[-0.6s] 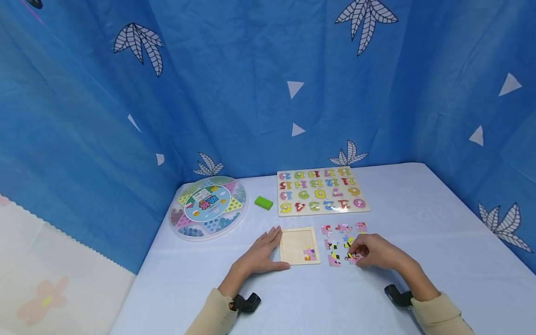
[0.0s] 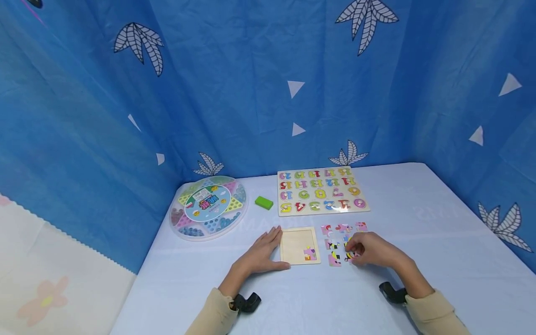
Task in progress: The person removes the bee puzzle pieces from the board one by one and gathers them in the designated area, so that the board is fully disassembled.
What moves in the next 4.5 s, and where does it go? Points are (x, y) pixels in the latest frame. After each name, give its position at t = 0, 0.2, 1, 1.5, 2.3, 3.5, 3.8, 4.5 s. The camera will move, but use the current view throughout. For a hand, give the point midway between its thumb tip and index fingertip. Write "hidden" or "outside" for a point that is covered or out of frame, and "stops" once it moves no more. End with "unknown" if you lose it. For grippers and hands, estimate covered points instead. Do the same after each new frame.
pink puzzle piece with orange marking: (310, 254) (310, 254) (310, 254) (310, 254) (309, 253) (328, 252) (337, 252) (365, 255)
right hand: (350, 262) (346, 259) (310, 257) (309, 258) (309, 259) (330, 258) (342, 257) (369, 257)

